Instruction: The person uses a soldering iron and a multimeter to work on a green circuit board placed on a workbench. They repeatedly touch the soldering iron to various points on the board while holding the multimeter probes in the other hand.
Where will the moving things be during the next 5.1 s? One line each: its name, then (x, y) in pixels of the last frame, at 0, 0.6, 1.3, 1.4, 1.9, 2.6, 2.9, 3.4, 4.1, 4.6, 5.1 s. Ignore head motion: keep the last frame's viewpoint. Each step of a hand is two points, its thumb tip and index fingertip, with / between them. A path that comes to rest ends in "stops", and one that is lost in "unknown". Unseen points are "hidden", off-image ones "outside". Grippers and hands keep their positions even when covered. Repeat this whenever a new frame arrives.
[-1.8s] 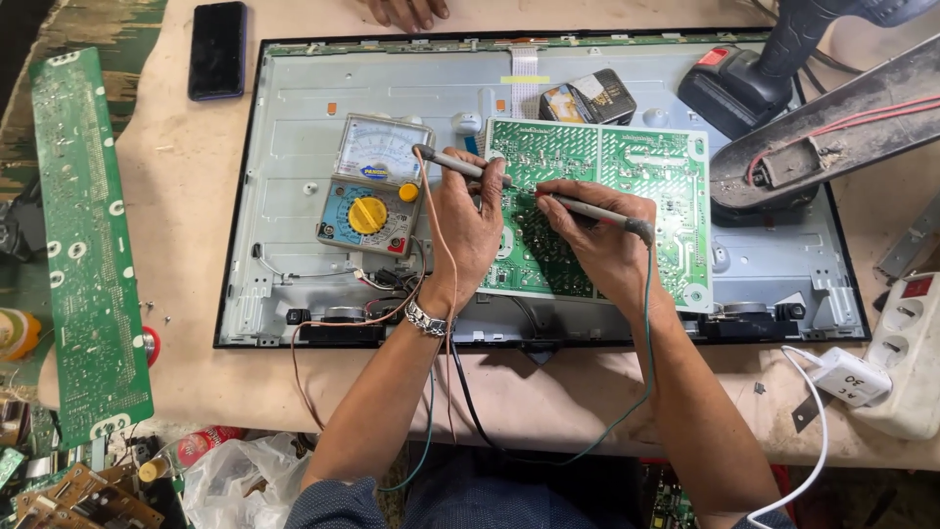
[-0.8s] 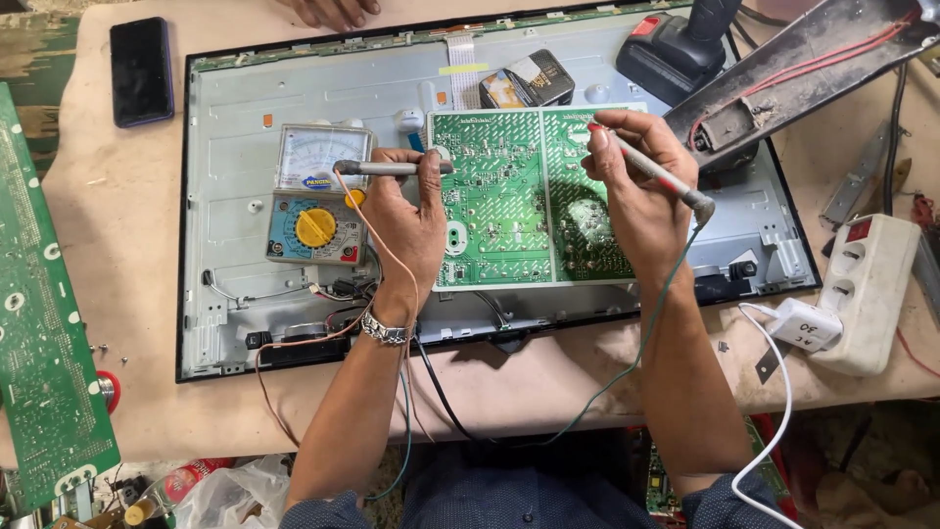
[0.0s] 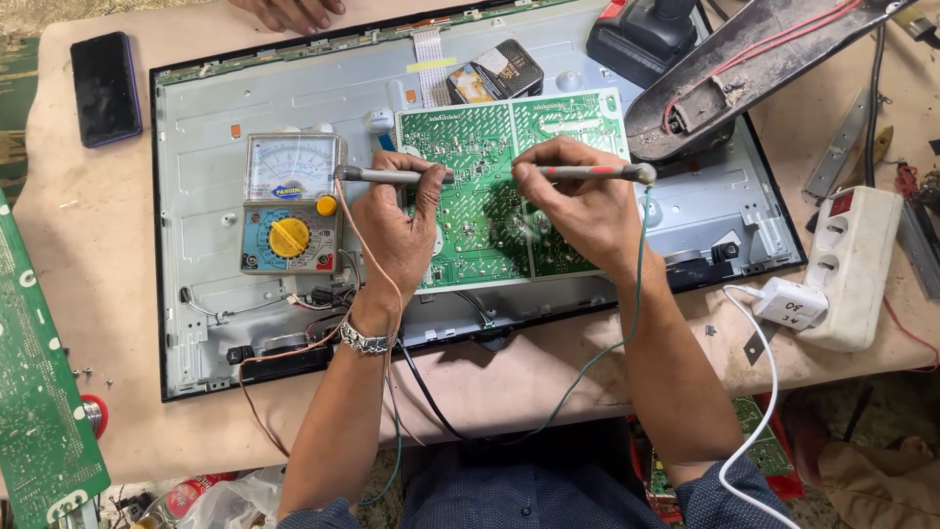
gray multimeter probe with red tip and green lead: (590, 172) (558, 192) (560, 192) (557, 192) (543, 200) (536, 207) (541, 203) (527, 211) (522, 214) (514, 219) (513, 215)
left hand: (441, 164)/(428, 171) (422, 159)/(412, 168) (433, 170)/(421, 179) (429, 167)/(420, 179) (428, 171)/(418, 185) (428, 184)/(415, 193) (435, 181)/(416, 189) (440, 179)/(424, 189) (447, 178)/(432, 184) (441, 177)/(422, 189) (436, 179)/(419, 188)
right hand: (513, 166)/(516, 166) (493, 187)/(490, 183) (494, 183)/(493, 178) (489, 186)/(488, 180) (482, 193)/(478, 185) (471, 203)/(468, 193) (475, 202)/(476, 191) (467, 209)/(462, 202) (470, 216)/(459, 209) (478, 225)/(473, 213) (480, 219)/(471, 204)

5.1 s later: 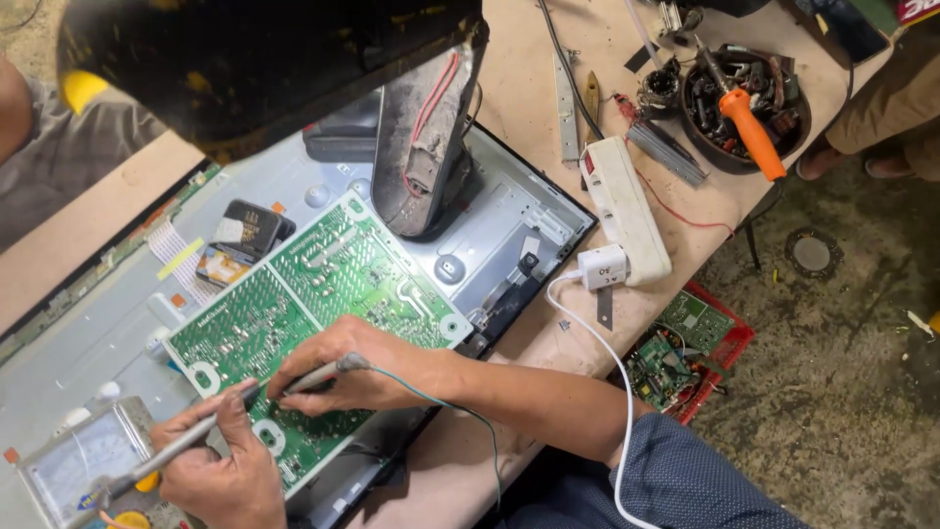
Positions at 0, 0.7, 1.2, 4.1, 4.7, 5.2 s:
gray multimeter probe with black tip and orange lead: (179, 444) (193, 438) (199, 436) hidden (188, 438) (187, 436)
right hand: (285, 408)/(269, 400) (270, 407)/(260, 399) (275, 409)/(258, 397) (294, 402)/(275, 396) (262, 419)/(247, 421) (261, 402)/(248, 402)

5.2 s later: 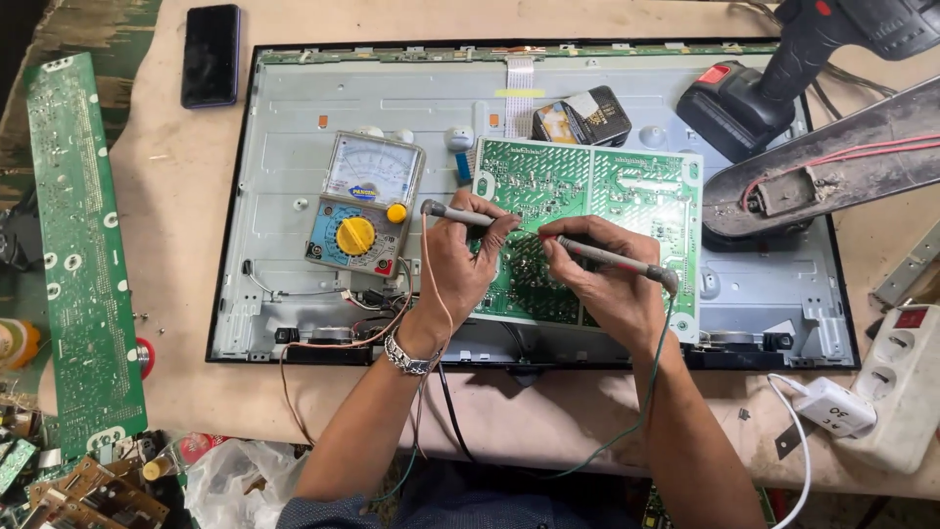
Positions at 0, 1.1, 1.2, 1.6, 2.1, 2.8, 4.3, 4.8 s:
gray multimeter probe with black tip and orange lead: (468, 216) (473, 215) (468, 217) (460, 218) (465, 218) (463, 218) (452, 216) (595, 202)
gray multimeter probe with red tip and green lead: (613, 259) (589, 265) (590, 266) (605, 257) (602, 254) (601, 254) (786, 336) (754, 309)
left hand: (514, 215)/(497, 219) (520, 219)/(502, 220) (516, 217)/(500, 218) (502, 217)/(489, 222) (503, 218)/(488, 225) (499, 216)/(486, 228) (507, 208)/(499, 212) (637, 216)/(626, 217)
right hand: (545, 243)/(537, 234) (533, 246)/(523, 237) (535, 246)/(526, 237) (545, 237)/(540, 227) (544, 233)/(539, 221) (545, 233)/(538, 223) (757, 282)/(755, 251) (713, 258)/(719, 234)

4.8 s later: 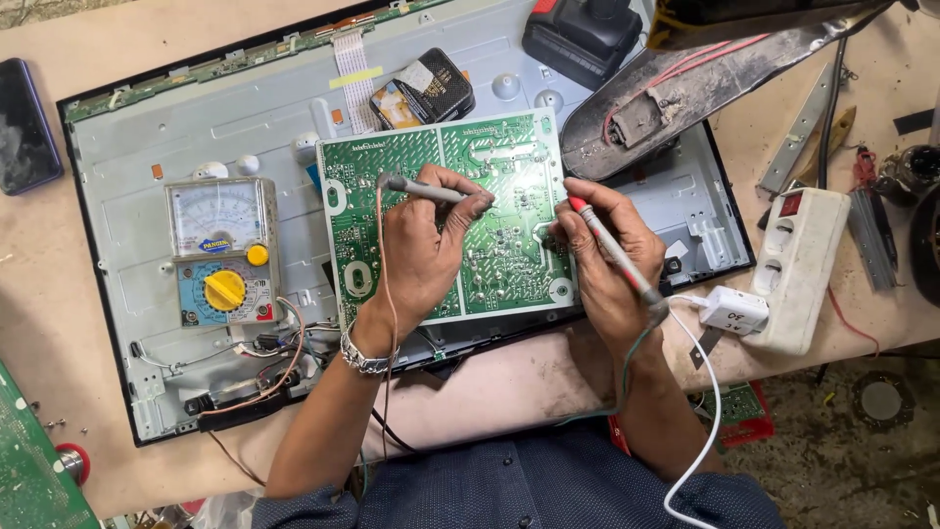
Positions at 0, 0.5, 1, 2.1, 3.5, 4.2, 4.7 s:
gray multimeter probe with black tip and orange lead: (435, 193) (427, 201) (415, 201) (419, 197) (401, 243) (409, 250) (412, 246)
gray multimeter probe with red tip and green lead: (617, 254) (616, 249) (619, 252) (603, 259) stops
left hand: (479, 196)/(473, 196) (469, 204)/(464, 208) (462, 200)/(458, 204) (464, 196)/(457, 201) (454, 234)/(448, 236) (456, 245)/(449, 250) (457, 245)/(449, 248)
right hand: (568, 213)/(571, 186) (558, 216)/(552, 198) (562, 221)/(563, 201) (542, 225)/(544, 215) (537, 226)/(535, 221) (531, 227)/(528, 226) (529, 225)/(525, 221)

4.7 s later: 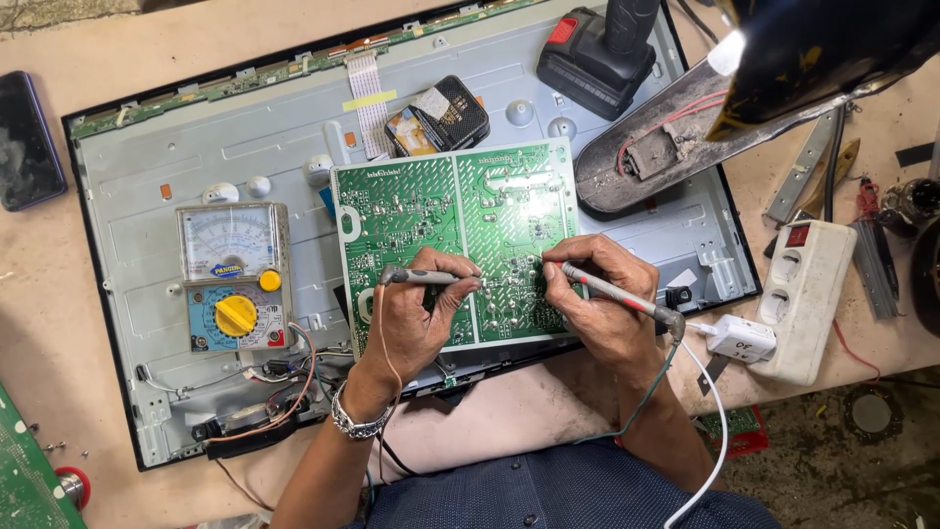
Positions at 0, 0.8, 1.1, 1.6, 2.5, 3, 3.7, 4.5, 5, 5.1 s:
gray multimeter probe with red tip and green lead: (617, 292) (605, 300) (607, 302) (607, 311) (598, 312) (596, 307) (599, 309) (602, 311) (609, 319) (610, 320)

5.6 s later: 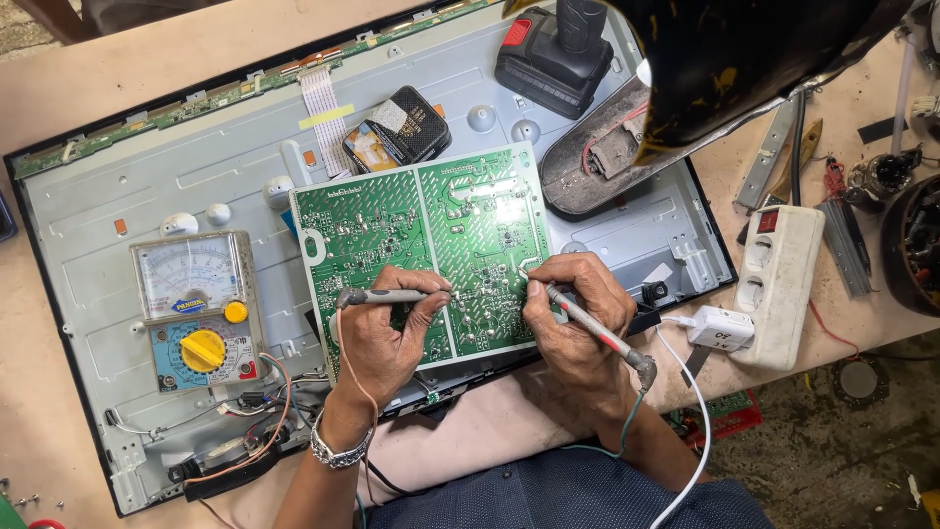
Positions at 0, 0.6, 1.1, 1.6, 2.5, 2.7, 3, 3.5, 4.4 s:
gray multimeter probe with red tip and green lead: (595, 328) (595, 322) (587, 325) (577, 325) stops
right hand: (536, 275)/(533, 276) (544, 273)/(543, 270) (525, 280)/(521, 278) (515, 281)/(509, 283) stops

